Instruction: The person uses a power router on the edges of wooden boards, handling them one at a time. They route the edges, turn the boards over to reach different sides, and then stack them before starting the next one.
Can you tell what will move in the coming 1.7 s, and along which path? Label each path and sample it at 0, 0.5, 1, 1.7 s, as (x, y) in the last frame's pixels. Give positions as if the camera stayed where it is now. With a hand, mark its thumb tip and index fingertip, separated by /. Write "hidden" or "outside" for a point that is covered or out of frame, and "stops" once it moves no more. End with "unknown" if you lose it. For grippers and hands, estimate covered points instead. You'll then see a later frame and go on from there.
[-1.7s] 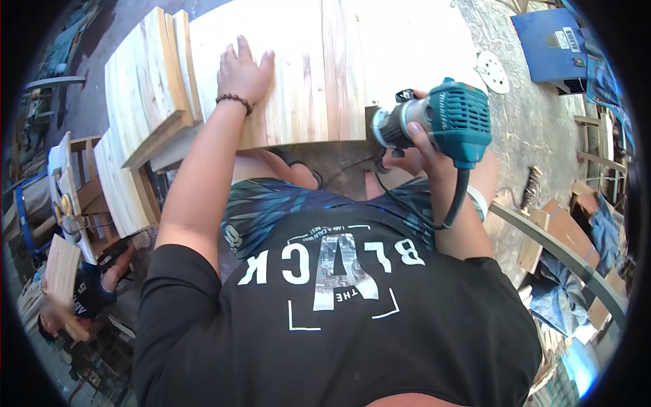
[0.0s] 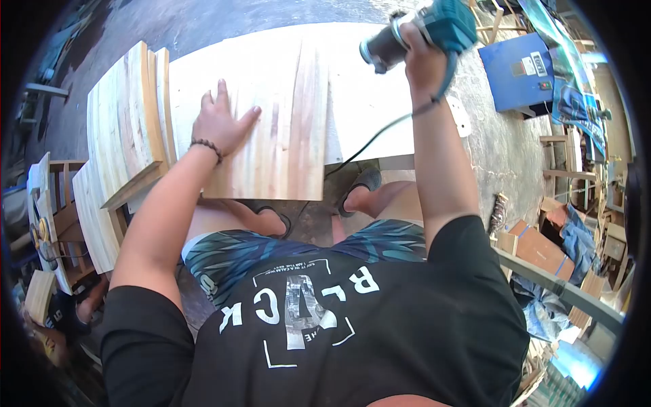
teal and silver power router: (420, 36) (475, 163) (440, 148) (411, 77)
light striped wooden board: (262, 120) (299, 143) stops
left hand: (255, 110)/(221, 80) (295, 124)/(311, 80) (290, 101)/(278, 82) (290, 101)/(278, 81)
right hand: (409, 31)/(415, 21) (458, 160)/(474, 136) (420, 150)/(435, 119) (397, 77)/(410, 51)

